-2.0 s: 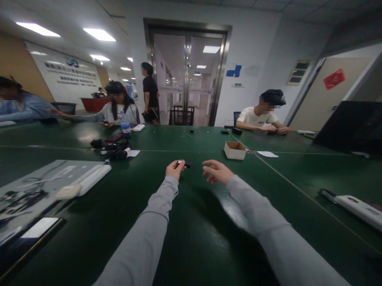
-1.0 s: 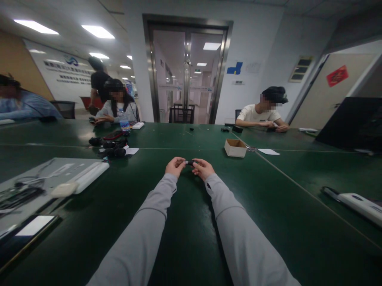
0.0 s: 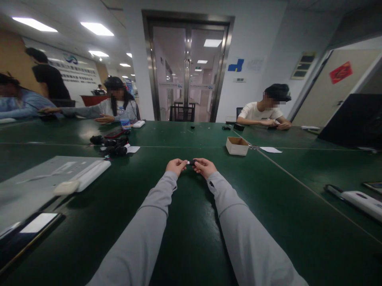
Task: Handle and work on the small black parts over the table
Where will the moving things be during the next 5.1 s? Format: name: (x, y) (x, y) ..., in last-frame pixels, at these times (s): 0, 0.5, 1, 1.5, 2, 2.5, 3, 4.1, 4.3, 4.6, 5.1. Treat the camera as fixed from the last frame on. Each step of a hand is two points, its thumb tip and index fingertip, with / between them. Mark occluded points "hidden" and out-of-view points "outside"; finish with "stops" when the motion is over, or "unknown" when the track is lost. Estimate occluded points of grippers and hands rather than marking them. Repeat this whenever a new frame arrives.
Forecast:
left hand: (188, 160)/(185, 165) (187, 158)/(185, 169) (185, 158)/(183, 169) (188, 158)/(186, 167) (189, 160)/(187, 163) (188, 159)/(186, 162) (190, 161)/(187, 162) (189, 164)/(188, 162) (190, 162)/(186, 158) (189, 162)/(182, 154) (187, 162)/(184, 157)

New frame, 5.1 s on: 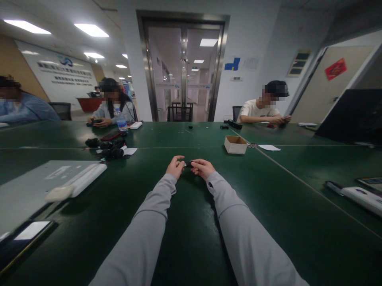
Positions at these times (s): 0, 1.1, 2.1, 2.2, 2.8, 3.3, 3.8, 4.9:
left hand: (186, 163)/(182, 157) (184, 162)/(184, 159) (183, 161)/(186, 160) (183, 160)/(187, 162) (184, 161)/(186, 160) (186, 161)/(188, 161) (186, 162)/(189, 161) (188, 165)/(187, 169)

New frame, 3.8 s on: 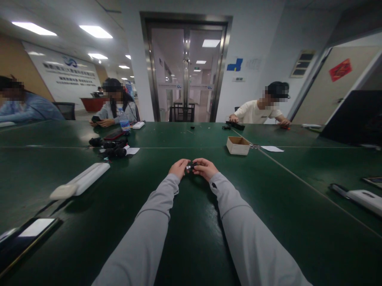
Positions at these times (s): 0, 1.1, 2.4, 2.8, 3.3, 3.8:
left hand: (188, 162)/(191, 161) (190, 166)/(189, 169) stops

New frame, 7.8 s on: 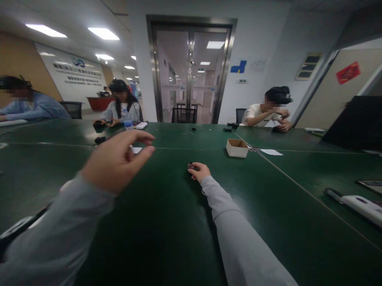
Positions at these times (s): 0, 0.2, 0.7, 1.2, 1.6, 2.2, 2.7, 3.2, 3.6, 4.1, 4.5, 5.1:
right hand: (188, 170)/(188, 166) (187, 168)/(188, 165) (189, 172)/(189, 166) (193, 165)/(194, 161) (193, 166)/(194, 161) (193, 167)/(194, 161) (193, 167)/(194, 160) (192, 167)/(194, 160) (192, 168)/(193, 161) (193, 165)/(194, 161) stops

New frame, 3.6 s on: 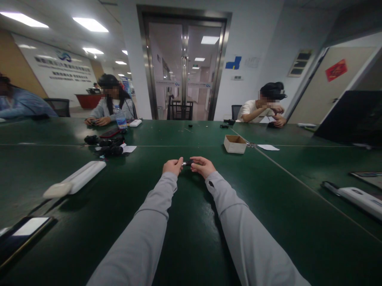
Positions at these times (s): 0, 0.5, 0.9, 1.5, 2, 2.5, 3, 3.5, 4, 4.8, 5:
left hand: (183, 158)/(182, 169) (186, 161)/(183, 164) (186, 159)/(185, 160) (184, 160)/(184, 159) (184, 161)/(184, 159) (184, 162)/(184, 158) (184, 162)/(184, 159) (185, 163)/(185, 158) stops

